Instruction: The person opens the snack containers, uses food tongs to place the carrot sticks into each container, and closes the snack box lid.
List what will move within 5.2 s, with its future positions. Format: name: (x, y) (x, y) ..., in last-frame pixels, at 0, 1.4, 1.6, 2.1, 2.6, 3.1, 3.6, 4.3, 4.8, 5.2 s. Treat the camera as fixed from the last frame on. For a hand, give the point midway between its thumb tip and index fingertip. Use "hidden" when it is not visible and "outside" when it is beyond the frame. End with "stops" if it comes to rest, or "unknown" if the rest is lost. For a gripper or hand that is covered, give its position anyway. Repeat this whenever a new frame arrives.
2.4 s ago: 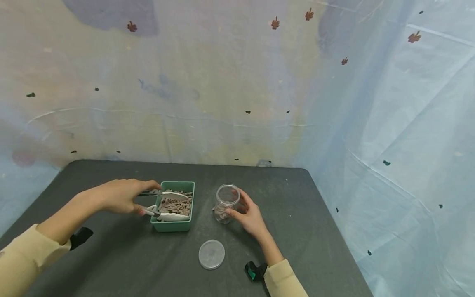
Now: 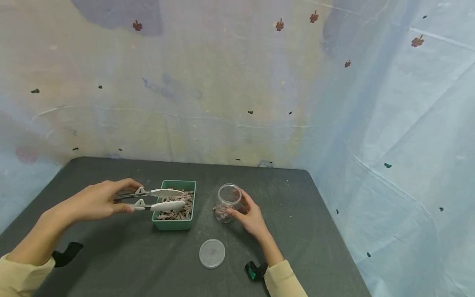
white-tipped metal food tongs: (148, 200) (161, 186) (167, 184) (183, 182) (195, 184) (200, 189) (199, 189) (185, 186) (165, 189) (154, 196)
bunch of brownish carrot sticks: (180, 198) (196, 181) (202, 180) (217, 178) (228, 181) (232, 190) (231, 196) hidden hidden hidden
left hand: (136, 200) (147, 186) (153, 184) (169, 182) (183, 183) (189, 188) (188, 188) (174, 185) (155, 189) (143, 195)

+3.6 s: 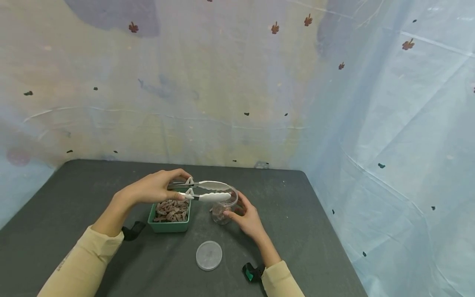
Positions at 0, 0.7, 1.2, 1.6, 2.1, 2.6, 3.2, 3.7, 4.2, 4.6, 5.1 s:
white-tipped metal food tongs: (196, 191) (182, 188) (162, 191) (150, 197) (149, 201) (156, 200) (157, 202) (156, 203) (156, 201) (155, 201) (152, 199)
left hand: (185, 190) (171, 187) (151, 190) (140, 197) (140, 199) (150, 197) (150, 200) (149, 201) (149, 199) (147, 199) (142, 199)

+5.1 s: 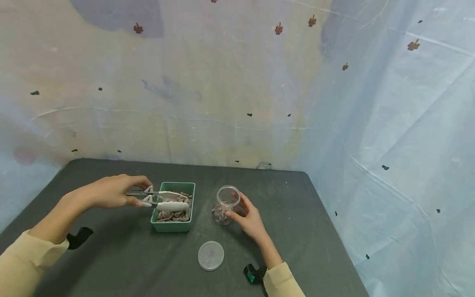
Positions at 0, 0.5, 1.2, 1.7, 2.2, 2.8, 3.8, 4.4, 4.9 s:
white-tipped metal food tongs: (155, 199) (153, 195) (158, 188) (167, 183) (180, 179) (198, 175) (213, 183) (205, 189) (205, 190)
bunch of brownish carrot sticks: (180, 200) (181, 194) (185, 186) (194, 181) (207, 177) (224, 173) (237, 182) (230, 188) (229, 190)
left hand: (146, 198) (143, 195) (147, 187) (155, 183) (169, 177) (187, 173) (202, 182) (195, 188) (195, 189)

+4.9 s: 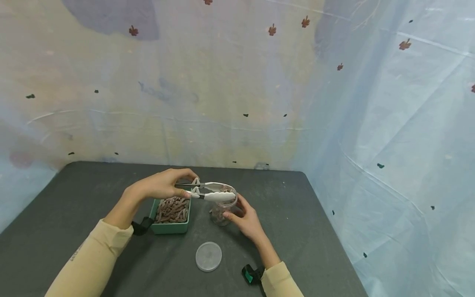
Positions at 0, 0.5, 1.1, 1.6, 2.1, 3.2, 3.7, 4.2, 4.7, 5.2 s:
white-tipped metal food tongs: (202, 191) (199, 189) (181, 186) (161, 193) (152, 202) (156, 206) (156, 208) (155, 206) (155, 205) (152, 204)
bunch of brownish carrot sticks: (226, 191) (224, 202) hidden hidden hidden hidden hidden hidden hidden hidden
left hand: (192, 189) (189, 188) (171, 187) (152, 192) (143, 199) (150, 205) (149, 206) (148, 204) (146, 205) (142, 204)

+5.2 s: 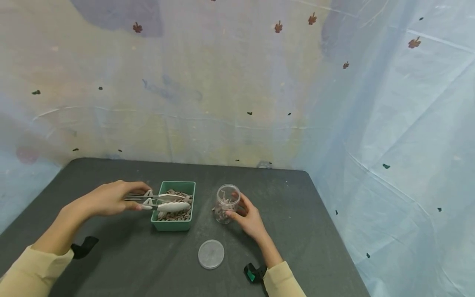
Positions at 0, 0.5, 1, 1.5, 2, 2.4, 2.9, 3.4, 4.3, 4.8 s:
white-tipped metal food tongs: (155, 202) (154, 198) (157, 191) (167, 186) (178, 184) (187, 184) (197, 183) (208, 183) (205, 190) (204, 190)
bunch of brownish carrot sticks: (181, 200) (181, 194) (184, 187) (194, 182) (206, 180) (214, 179) (224, 179) (234, 181) (231, 189) (227, 203)
left hand: (145, 202) (143, 197) (145, 191) (155, 186) (167, 184) (175, 183) (186, 181) (196, 183) (196, 189) (195, 189)

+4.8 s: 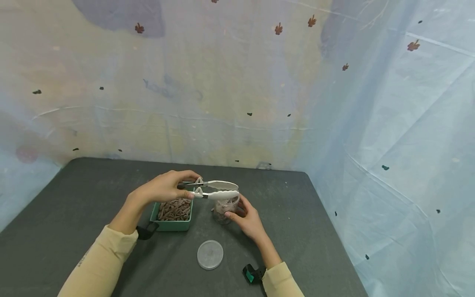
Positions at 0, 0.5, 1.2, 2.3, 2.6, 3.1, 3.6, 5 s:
white-tipped metal food tongs: (204, 190) (193, 186) (165, 192) (161, 201) (161, 201) (159, 204) (159, 205) (156, 202)
left hand: (194, 189) (182, 185) (155, 191) (155, 196) (155, 197) (152, 203) (153, 206) (146, 203)

